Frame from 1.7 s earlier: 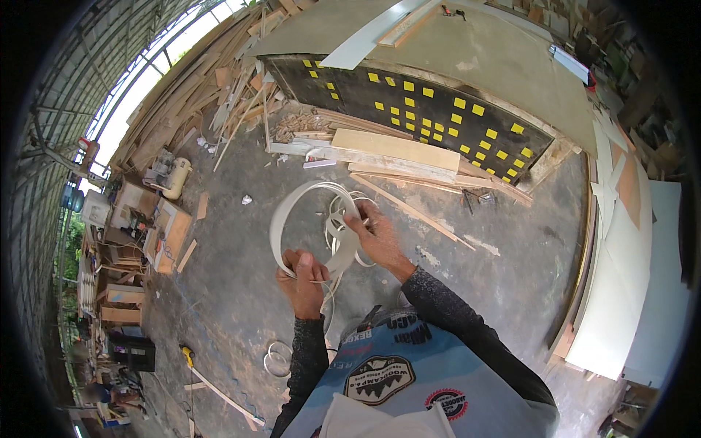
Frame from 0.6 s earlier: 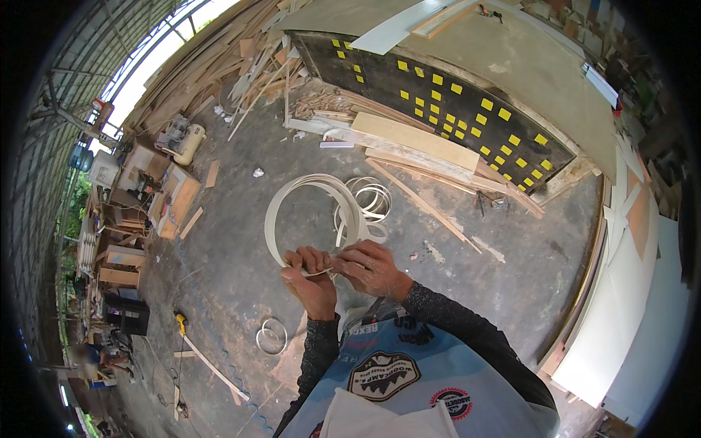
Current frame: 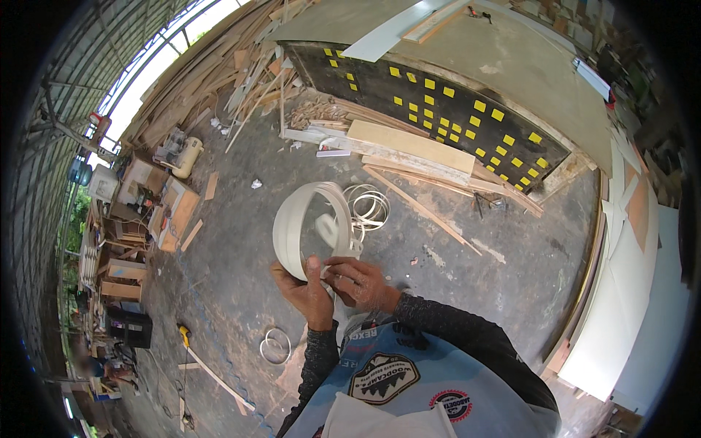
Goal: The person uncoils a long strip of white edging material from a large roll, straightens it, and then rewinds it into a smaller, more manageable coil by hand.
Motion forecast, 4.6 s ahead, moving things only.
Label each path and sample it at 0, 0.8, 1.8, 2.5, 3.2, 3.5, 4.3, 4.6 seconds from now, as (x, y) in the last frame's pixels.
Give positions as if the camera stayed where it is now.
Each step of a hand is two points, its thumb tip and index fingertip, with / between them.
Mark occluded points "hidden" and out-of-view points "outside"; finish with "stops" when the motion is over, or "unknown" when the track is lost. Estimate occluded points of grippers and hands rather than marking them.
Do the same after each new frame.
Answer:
thick coil of white edge banding: (312, 231) (318, 260) (273, 243) (306, 295) (334, 246) (337, 235) (315, 259) (300, 235)
left hand: (303, 256)/(303, 263) (322, 277)/(310, 276) (239, 262)/(249, 281) (295, 291)/(288, 285) (310, 247)/(304, 261) (309, 254)/(304, 259) (294, 261)/(292, 274) (279, 248)/(276, 255)
right hand: (334, 285)/(330, 279) (330, 249)/(321, 240) (334, 297)/(331, 281) (333, 304)/(316, 271) (356, 234)/(352, 217) (364, 228)/(363, 208) (327, 241)/(323, 228) (314, 213)/(311, 204)

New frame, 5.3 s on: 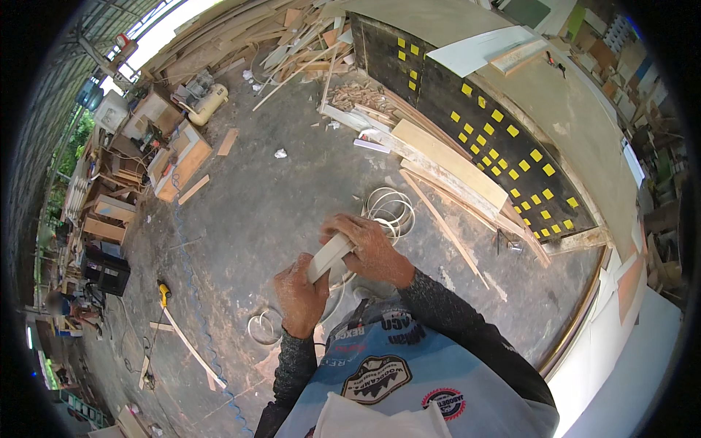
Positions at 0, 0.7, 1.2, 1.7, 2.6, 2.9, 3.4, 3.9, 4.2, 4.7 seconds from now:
thick coil of white edge banding: (330, 256) (312, 243) (313, 238) (318, 218) (331, 180) (339, 184) (353, 163) (354, 153) (356, 134) (360, 147)
left hand: (322, 265)/(313, 265) (295, 262)/(292, 266) (308, 253)/(295, 252) (308, 233)/(298, 230) (300, 192)/(300, 193) (334, 187)/(322, 176) (336, 175)/(329, 162) (329, 164)/(326, 159) (328, 157)/(324, 159) (346, 153)/(338, 151)
right hand: (339, 249)/(333, 226) (335, 221)/(334, 224) (327, 215)/(316, 208) (323, 196)/(317, 194) (352, 166)/(346, 156) (345, 173)/(331, 155) (348, 152)/(346, 126) (358, 142)/(356, 123) (389, 116)/(374, 121) (375, 136)/(371, 124)

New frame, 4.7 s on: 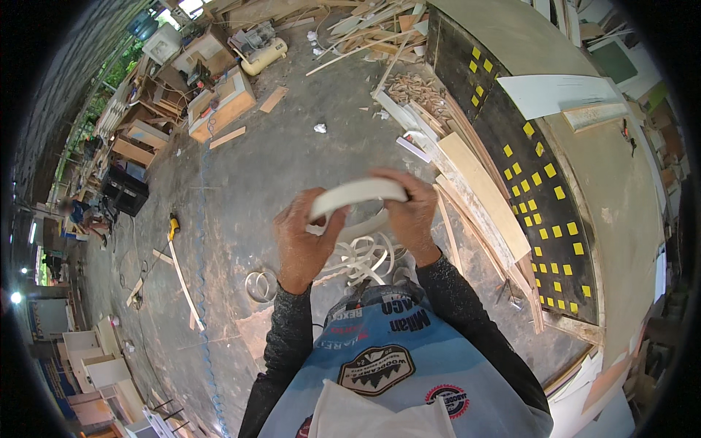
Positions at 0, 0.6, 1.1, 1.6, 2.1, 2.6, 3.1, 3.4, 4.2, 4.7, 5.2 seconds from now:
thick coil of white edge banding: (358, 201) (374, 175) (354, 185) (327, 214) (319, 231) (307, 238) (300, 257) (313, 278) (515, 217) (571, 209) (577, 193)
left hand: (338, 206)/(330, 202) (336, 182)/(330, 181) (330, 192)/(319, 182) (310, 217)/(303, 208) (300, 229)/(292, 225) (289, 235)/(282, 231) (287, 255)/(282, 250) (304, 265)/(299, 263) (467, 219)/(465, 214) (532, 207)/(530, 202) (537, 189)/(536, 181)
right hand: (383, 189)/(382, 174) (402, 169)/(401, 153) (378, 172)/(376, 154) (349, 198)/(334, 175) (335, 217)/(333, 198) (335, 214)/(331, 201) (344, 231)/(345, 218) (346, 252)/(347, 240) (497, 205)/(504, 191) (553, 200)/(558, 189) (557, 189)/(566, 176)

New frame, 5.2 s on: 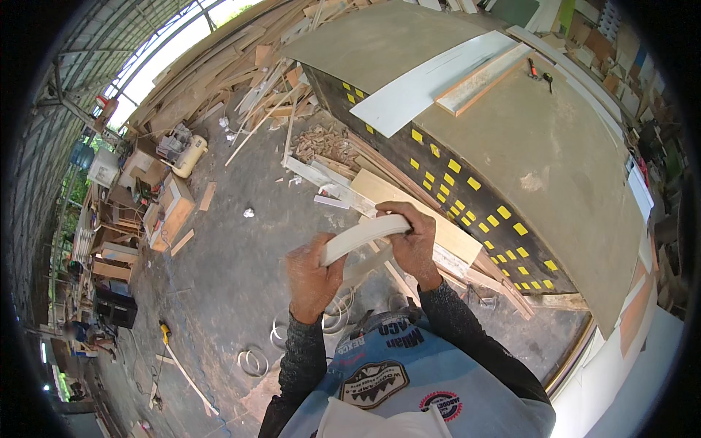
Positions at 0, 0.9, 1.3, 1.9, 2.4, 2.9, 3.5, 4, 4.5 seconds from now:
thick coil of white edge banding: (365, 238) (381, 222) (419, 207) (440, 218) (489, 207) (553, 204) (529, 203) hidden hidden
long curly white edge banding strip: (335, 314) (335, 314) (335, 314) (335, 314) (335, 314) (335, 314) (335, 314) (335, 314) (281, 336)
left hand: (335, 247)/(329, 241) (325, 218)/(334, 231) (355, 196)/(365, 218) (388, 212)/(405, 215) (392, 246)/(396, 237) (311, 346)/(314, 342) (369, 376)/(356, 379) (367, 380)/(357, 391) (340, 386)/(345, 385)
right hand: (385, 223)/(385, 205) (404, 221)/(403, 219) (427, 228)/(431, 221) (406, 256)/(420, 235) (459, 240)/(464, 226) (531, 219)/(542, 208) (371, 317)/(374, 317) (335, 317)/(328, 315) (304, 363)/(300, 361)

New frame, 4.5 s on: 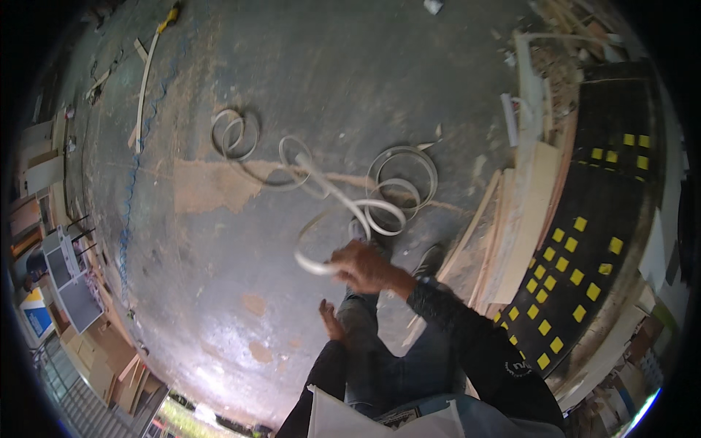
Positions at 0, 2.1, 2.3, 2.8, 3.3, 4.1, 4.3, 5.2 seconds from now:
long curly white edge banding strip: (345, 203) hidden outside outside outside (251, 435) (239, 422) (250, 428)
right hand: (339, 278)/(335, 267) (568, 98)/(567, 93) unknown

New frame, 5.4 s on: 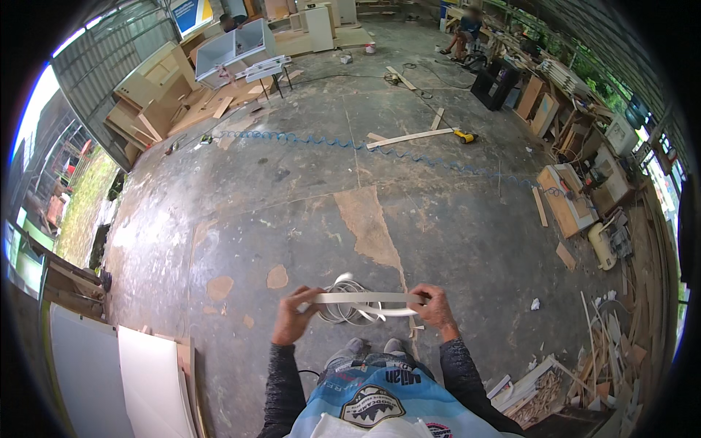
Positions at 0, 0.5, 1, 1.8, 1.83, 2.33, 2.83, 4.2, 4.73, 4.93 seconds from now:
long curly white edge banding strip: (361, 298) (360, 315) (370, 309) (343, 290) (343, 291) (354, 273) (352, 293) (320, 300) (340, 293) (353, 294)
left hand: (321, 307)/(323, 293) (259, 317)/(256, 305) (340, 321)/(324, 289) (284, 317)/(280, 301) (284, 318)/(279, 302) (338, 318)/(332, 308) (373, 330)/(370, 309) (300, 285)/(312, 271) (350, 321)/(341, 294) (356, 318)/(348, 299)
right hand: (410, 303)/(411, 297) (459, 315)/(464, 311) (401, 316)/(404, 308) (421, 305)/(422, 301) (422, 306)/(422, 303) (382, 307)/(381, 317) (367, 308)/(357, 316) (331, 320)/(332, 307) (346, 294)/(342, 297) (356, 288)/(351, 293)

